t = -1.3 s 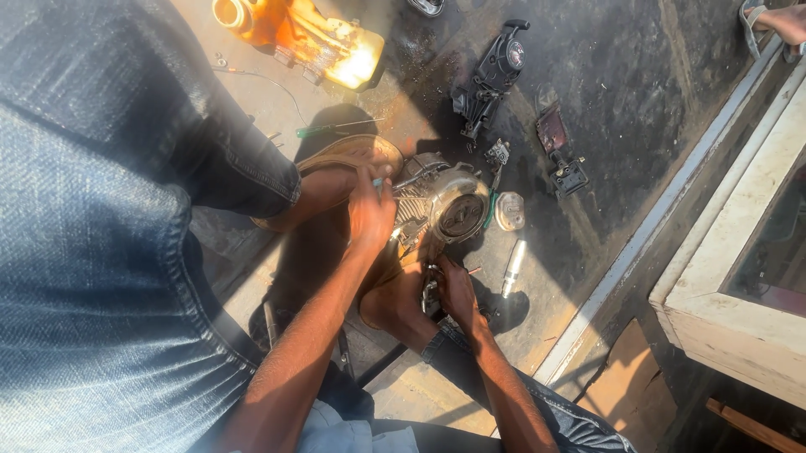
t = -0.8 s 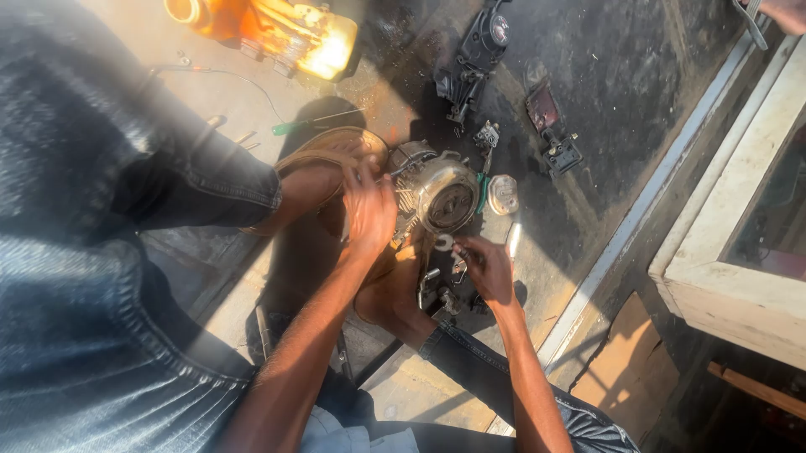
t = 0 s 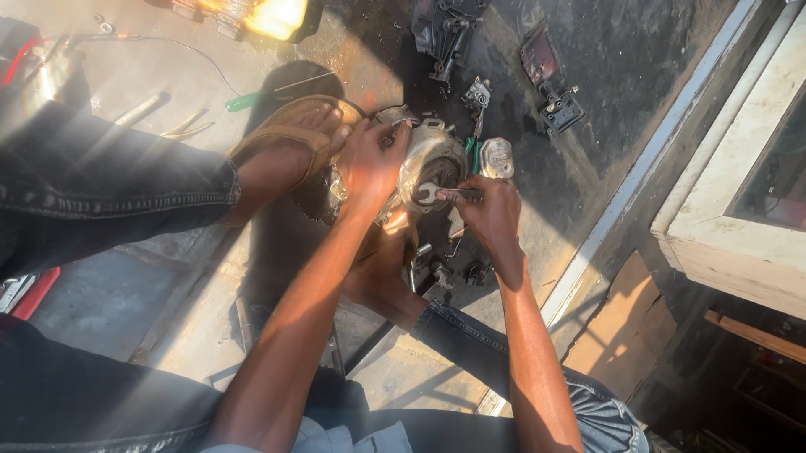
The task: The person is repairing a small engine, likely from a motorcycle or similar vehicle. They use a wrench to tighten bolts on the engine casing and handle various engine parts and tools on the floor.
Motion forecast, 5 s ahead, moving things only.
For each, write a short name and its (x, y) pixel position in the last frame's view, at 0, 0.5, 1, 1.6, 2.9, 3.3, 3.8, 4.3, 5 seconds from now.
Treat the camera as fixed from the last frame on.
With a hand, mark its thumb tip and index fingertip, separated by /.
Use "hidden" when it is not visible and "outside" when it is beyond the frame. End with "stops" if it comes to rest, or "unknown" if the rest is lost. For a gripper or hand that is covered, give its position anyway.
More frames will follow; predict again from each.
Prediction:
silver open-end wrench: (448, 194) (439, 207) (417, 208) (438, 220) (456, 182) (459, 179) (454, 202) (454, 209) (493, 179)
small metal engine block: (411, 166) (416, 165) (423, 165) (421, 170) (430, 142) (439, 131) (446, 152) (437, 168) (437, 154)
left hand: (412, 117)/(392, 122) (409, 117)/(406, 124) (420, 114)/(409, 129) (415, 125)/(409, 130) (421, 108)/(417, 118) (428, 98)/(425, 113) (446, 116)/(441, 122) (442, 123)/(423, 137) (438, 111)/(428, 123)
right hand: (438, 194)/(460, 186) (434, 202)/(441, 216) (406, 193)/(384, 201) (443, 222)/(451, 237) (459, 185)/(480, 175) (466, 175)/(480, 172) (462, 210)/(475, 189) (448, 214)/(470, 227) (488, 186)/(506, 182)

